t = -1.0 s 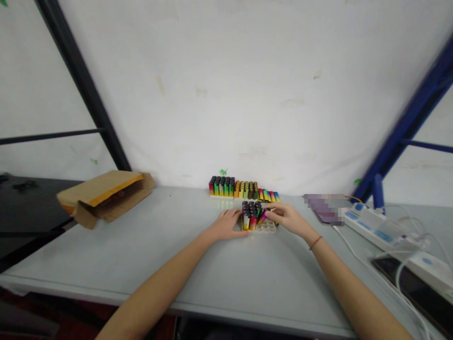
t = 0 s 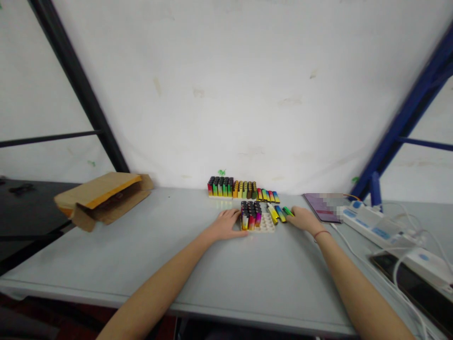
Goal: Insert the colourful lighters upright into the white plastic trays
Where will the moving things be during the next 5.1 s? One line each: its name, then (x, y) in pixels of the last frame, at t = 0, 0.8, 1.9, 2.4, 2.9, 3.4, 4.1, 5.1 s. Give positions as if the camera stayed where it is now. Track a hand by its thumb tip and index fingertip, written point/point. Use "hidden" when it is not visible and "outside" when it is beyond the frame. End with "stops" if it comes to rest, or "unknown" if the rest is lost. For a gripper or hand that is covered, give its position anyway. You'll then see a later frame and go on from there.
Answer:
green and yellow lighter: (287, 212) (279, 209) hidden hidden (275, 207) (262, 221) stops
right hand: (289, 216)/(291, 218) (274, 203)/(276, 207) unknown

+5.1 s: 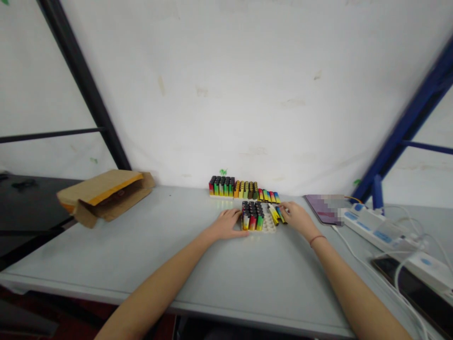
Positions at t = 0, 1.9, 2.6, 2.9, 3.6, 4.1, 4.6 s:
blue and yellow lighter: (282, 214) hidden (287, 207) (287, 208) (270, 209) (263, 210) (264, 209)

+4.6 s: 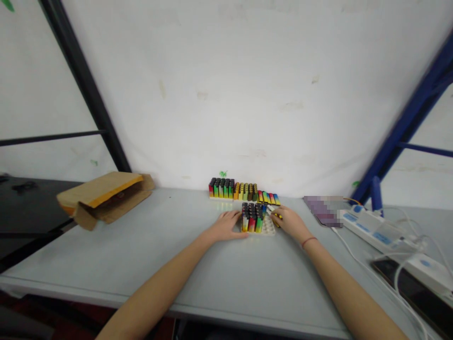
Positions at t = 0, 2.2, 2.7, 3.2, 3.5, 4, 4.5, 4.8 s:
grey and yellow lighter: (277, 218) hidden hidden (283, 203) (271, 208) (266, 214) stops

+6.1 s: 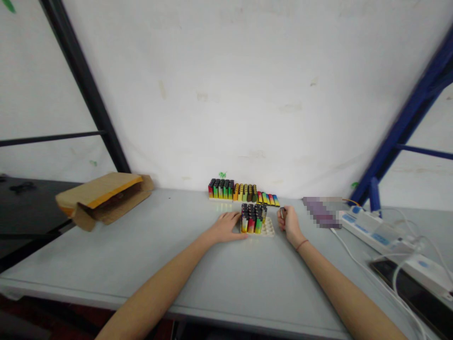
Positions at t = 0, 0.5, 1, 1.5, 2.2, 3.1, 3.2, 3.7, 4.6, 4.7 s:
white and yellow lighter: (283, 213) (283, 214) (280, 212) (265, 219) stops
dark blue gradient lighter: (276, 200) (276, 200) (276, 200) (276, 200) hidden hidden (284, 202) (291, 208) (295, 204) (293, 205)
green and yellow lighter: (265, 198) (265, 198) (265, 198) (265, 198) hidden (261, 201) (262, 202) (276, 206) (277, 212) (277, 212)
right hand: (284, 206)/(281, 217) (283, 207)/(281, 217) (281, 200)/(279, 207) (266, 214)/(266, 211) (265, 204)/(262, 196) (267, 208)/(262, 202) (266, 207)/(261, 201) (271, 216)/(266, 208) (293, 208)/(291, 204) (288, 205)/(287, 205)

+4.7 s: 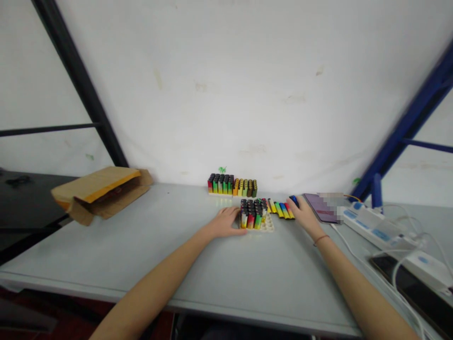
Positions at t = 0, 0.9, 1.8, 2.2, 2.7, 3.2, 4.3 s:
dark blue gradient lighter: (294, 200) (282, 208) (287, 213) (286, 213) (283, 208) (267, 217) (264, 217)
right hand: (288, 200)/(288, 201) (284, 198)/(279, 208) (287, 205)/(284, 213) (288, 204)/(284, 213) (282, 200)/(281, 203) (269, 212)/(266, 208) (296, 213)/(293, 214)

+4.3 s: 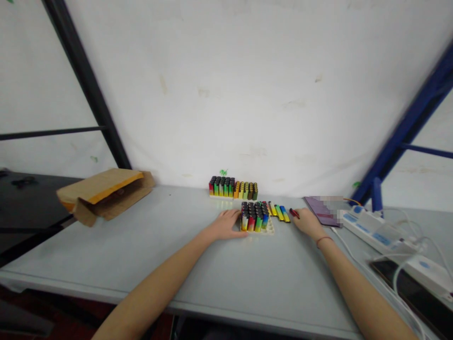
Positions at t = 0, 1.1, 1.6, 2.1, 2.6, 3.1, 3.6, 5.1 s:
red and yellow lighter: (294, 213) hidden (281, 217) (280, 217) (278, 218) (274, 223) (268, 223) (266, 224)
light blue gradient lighter: (285, 213) (285, 213) (285, 213) (285, 213) hidden hidden hidden (296, 205)

